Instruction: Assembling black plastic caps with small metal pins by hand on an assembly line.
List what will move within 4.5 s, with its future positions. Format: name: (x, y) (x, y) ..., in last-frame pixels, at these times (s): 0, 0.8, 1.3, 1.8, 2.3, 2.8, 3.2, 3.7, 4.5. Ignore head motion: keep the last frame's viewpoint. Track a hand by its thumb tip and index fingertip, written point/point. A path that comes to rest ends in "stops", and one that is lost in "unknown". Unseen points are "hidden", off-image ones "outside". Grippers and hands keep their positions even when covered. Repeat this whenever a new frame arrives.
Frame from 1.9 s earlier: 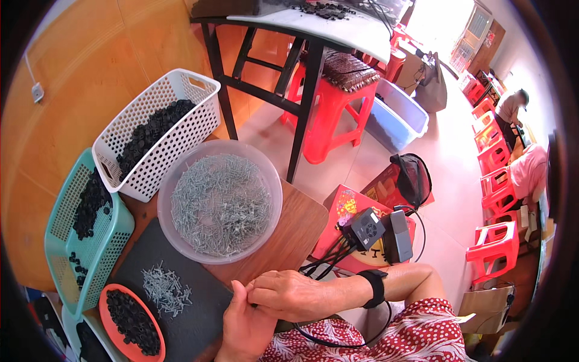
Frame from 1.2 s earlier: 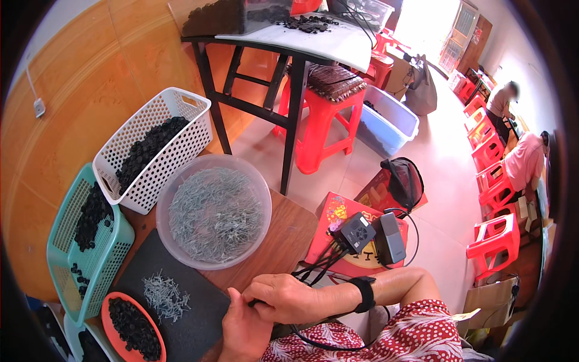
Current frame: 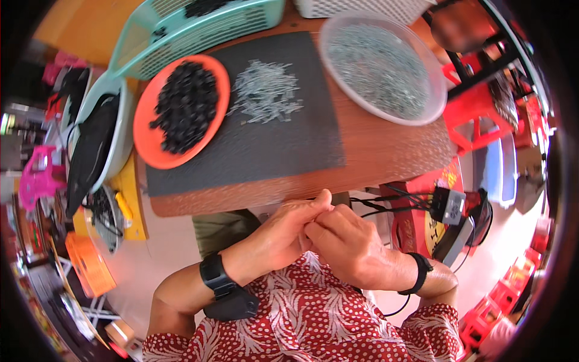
bunch of small black plastic pieces: hidden (200, 239) (207, 231) (207, 223) (207, 215) (197, 234) hidden hidden hidden
left hand: (321, 191)/(334, 209) (192, 231)/(197, 228) (202, 225)/(206, 222) (201, 199)/(205, 193) (202, 208)/(206, 205) (191, 227)/(195, 225) (186, 237)/(191, 233) (173, 239)/(185, 242) (122, 257)/(131, 256)
right hand: (326, 249)/(316, 231) (269, 251)/(244, 242) (281, 250)/(259, 241) (301, 244)/(280, 232) (295, 238)/(278, 232) (283, 240)/(268, 237) (285, 239)/(273, 236) stops

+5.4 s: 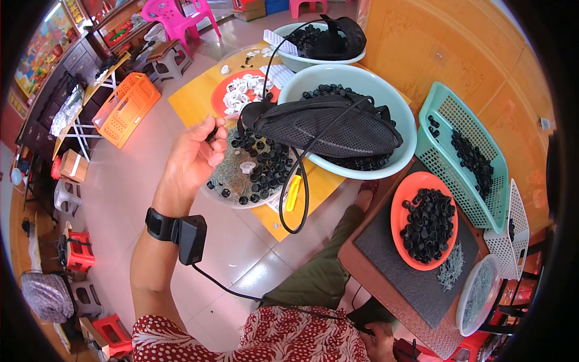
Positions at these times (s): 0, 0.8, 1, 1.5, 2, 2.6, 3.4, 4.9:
bunch of small black plastic pieces: (212, 135) (233, 177) (234, 181) (258, 210) hidden hidden hidden (296, 269)
left hand: (209, 116)/(219, 123) (205, 147)/(247, 165) (205, 151)/(248, 168) (250, 192)/(268, 200) (278, 226)/(287, 232) (281, 223)/(288, 233) (284, 226)/(292, 235) (293, 255)/(309, 269)
right hand: (364, 332)/(368, 327) (371, 337)/(370, 341) (370, 337)/(370, 341) (372, 335)/(372, 339) (373, 329)/(373, 332) (371, 312)/(372, 315) (369, 298)/(369, 298) (370, 323)/(371, 319)

